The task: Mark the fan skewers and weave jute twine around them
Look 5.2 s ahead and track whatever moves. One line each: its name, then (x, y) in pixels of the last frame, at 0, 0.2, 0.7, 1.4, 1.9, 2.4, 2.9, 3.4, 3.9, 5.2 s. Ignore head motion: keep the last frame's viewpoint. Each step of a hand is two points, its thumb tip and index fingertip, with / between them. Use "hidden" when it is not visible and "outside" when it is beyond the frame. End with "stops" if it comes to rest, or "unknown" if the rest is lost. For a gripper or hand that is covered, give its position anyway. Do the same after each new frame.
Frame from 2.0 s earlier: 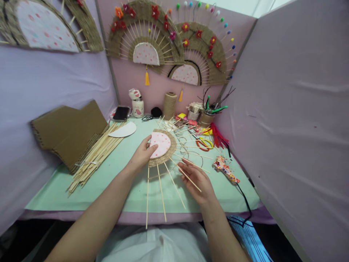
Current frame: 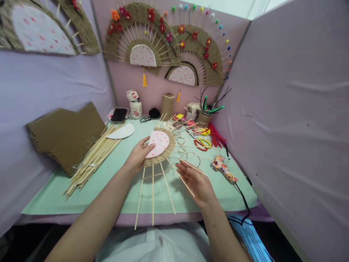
semicircular fan frame with bamboo skewers: (164, 147) (163, 147) (161, 146) (160, 146) (161, 147) (150, 154) stops
loose jute twine strand: (187, 155) (185, 155) (185, 155) (185, 155) (185, 155) (185, 155) (185, 155) (170, 150) stops
left hand: (156, 144)/(152, 137) (156, 143)/(152, 137) (154, 143)/(151, 137) (153, 143)/(150, 137) (153, 144)/(150, 138) (145, 153)/(141, 144) (147, 159)/(153, 154) (152, 165)/(159, 169) (149, 166)/(159, 171) (150, 166)/(159, 171)
right hand: (186, 168)/(182, 161) (186, 171)/(181, 166) (223, 168)/(230, 157) (216, 167)/(219, 159) (183, 163)/(180, 160) (194, 167)/(192, 162) (184, 168)/(181, 165) (165, 166)/(164, 167) (161, 168)/(161, 170) (161, 167)/(163, 170)

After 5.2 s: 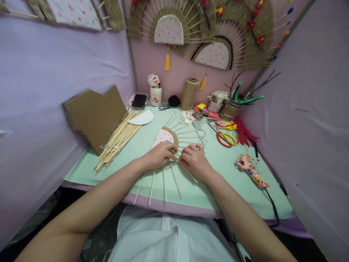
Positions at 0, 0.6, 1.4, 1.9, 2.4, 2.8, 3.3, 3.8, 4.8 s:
floral hot glue gun: (249, 169) (249, 169) (248, 167) (247, 166) (269, 159) (214, 156) (203, 152) (197, 151) (196, 153)
loose jute twine strand: (200, 141) (200, 141) (211, 152) (211, 153) (211, 153) (203, 143) (200, 139) (199, 137) (197, 138)
left hand: (169, 155)/(178, 161) (169, 155)/(178, 162) (180, 148)/(182, 152) (178, 153)/(185, 156) (178, 151)/(187, 155) (175, 149)/(182, 153) (176, 157)/(182, 160) stops
right hand: (180, 157)/(182, 160) (180, 157)/(181, 161) (249, 173)/(252, 166) (244, 169)/(253, 164) (265, 163)/(256, 161) (212, 162)/(218, 170) (201, 159)/(207, 164) (196, 158)/(203, 163) (197, 160)/(203, 164)

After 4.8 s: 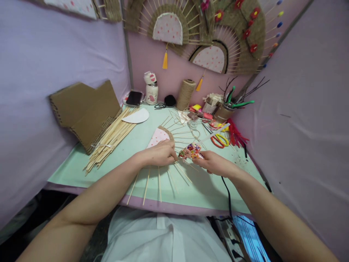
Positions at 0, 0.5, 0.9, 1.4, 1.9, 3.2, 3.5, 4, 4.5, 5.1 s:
floral hot glue gun: (193, 153) (192, 153) (192, 154) (240, 158) hidden (246, 174) stops
loose jute twine strand: (196, 138) (195, 138) (196, 138) (201, 154) (202, 154) (201, 147) stops
left hand: (173, 158)/(178, 163) (173, 158)/(177, 163) (173, 159)/(177, 163) (172, 155)/(175, 158) (175, 156)/(174, 158) (171, 153)/(176, 155) stops
right hand: (193, 159)/(198, 164) (193, 160)/(199, 164) (193, 160)/(197, 164) (235, 164)/(235, 166) (225, 158)/(224, 155) (183, 152)/(181, 154) (182, 153)/(181, 155) (185, 151)/(181, 151) (186, 153)/(179, 155) (184, 153)/(180, 154)

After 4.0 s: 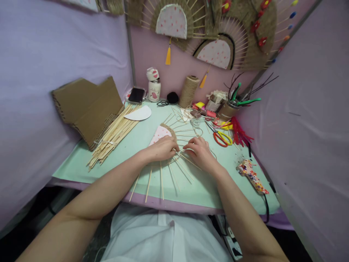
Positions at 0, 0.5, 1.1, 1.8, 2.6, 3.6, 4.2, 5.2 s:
left hand: (174, 150)/(179, 152) (173, 150)/(180, 152) (174, 149)/(179, 151) (178, 152)/(179, 153) (178, 152)/(179, 153) (178, 152)/(179, 152) (179, 152)/(179, 153) (162, 135)/(156, 123)
right hand: (187, 149)/(184, 149) (188, 151)/(182, 153) (186, 151)/(182, 152) (183, 152)/(183, 153) (183, 152)/(183, 154) (183, 152)/(183, 156) (184, 152)/(183, 155) (203, 159)/(200, 152)

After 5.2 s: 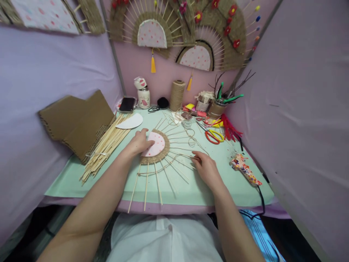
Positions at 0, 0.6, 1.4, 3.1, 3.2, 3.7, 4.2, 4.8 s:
semicircular fan frame with bamboo skewers: (160, 148) (167, 136) (161, 131) (142, 114) (143, 115) (164, 113) (166, 125) (170, 131)
floral hot glue gun: (244, 167) (244, 167) (244, 167) (255, 150) (256, 147) (238, 113) (207, 116) (214, 129)
loose jute twine strand: (191, 149) (182, 154) stops
left hand: (154, 141)/(148, 130) (153, 132)/(158, 125) (151, 128)/(157, 123) (148, 121)/(145, 114) (149, 121)/(145, 115) (168, 123)/(166, 120) (172, 130)/(169, 126) (169, 136)/(164, 128)
right hand: (195, 159)/(192, 153) (214, 147)/(211, 144) (211, 139)/(214, 132) (249, 156)/(240, 157) (247, 153)/(237, 155) (220, 122)/(213, 138) (199, 123)/(193, 133) (202, 132)/(198, 130)

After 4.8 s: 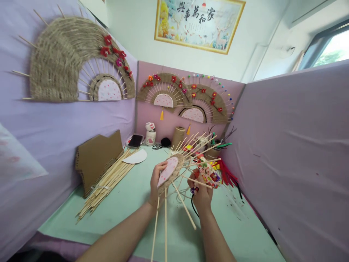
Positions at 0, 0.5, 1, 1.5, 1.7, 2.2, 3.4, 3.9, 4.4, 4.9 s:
semicircular fan frame with bamboo skewers: (173, 171) (173, 173) (174, 173) (174, 173) (174, 173) (174, 173) (170, 165) (166, 169) (160, 181) (160, 183)
floral hot glue gun: (208, 173) (203, 172) (203, 172) (204, 173) (204, 173) (203, 173) (224, 178) (243, 213) (242, 217) (242, 217)
left hand: (172, 175)/(168, 167) (172, 176)/(169, 168) (172, 176)/(169, 169) (173, 177)/(169, 169) (172, 177)/(169, 169) (172, 177)/(169, 169) (170, 171)/(167, 167) (169, 170)/(164, 163) (156, 177)/(158, 170) (155, 178)/(157, 172)
right hand: (199, 174)/(196, 172) (196, 174)/(195, 171) (195, 174)/(195, 172) (196, 174)/(195, 172) (196, 174)/(195, 173) (196, 174)/(194, 175) (213, 179)/(213, 180) (238, 211)/(247, 204) (180, 187)/(179, 188) (187, 184)/(188, 186)

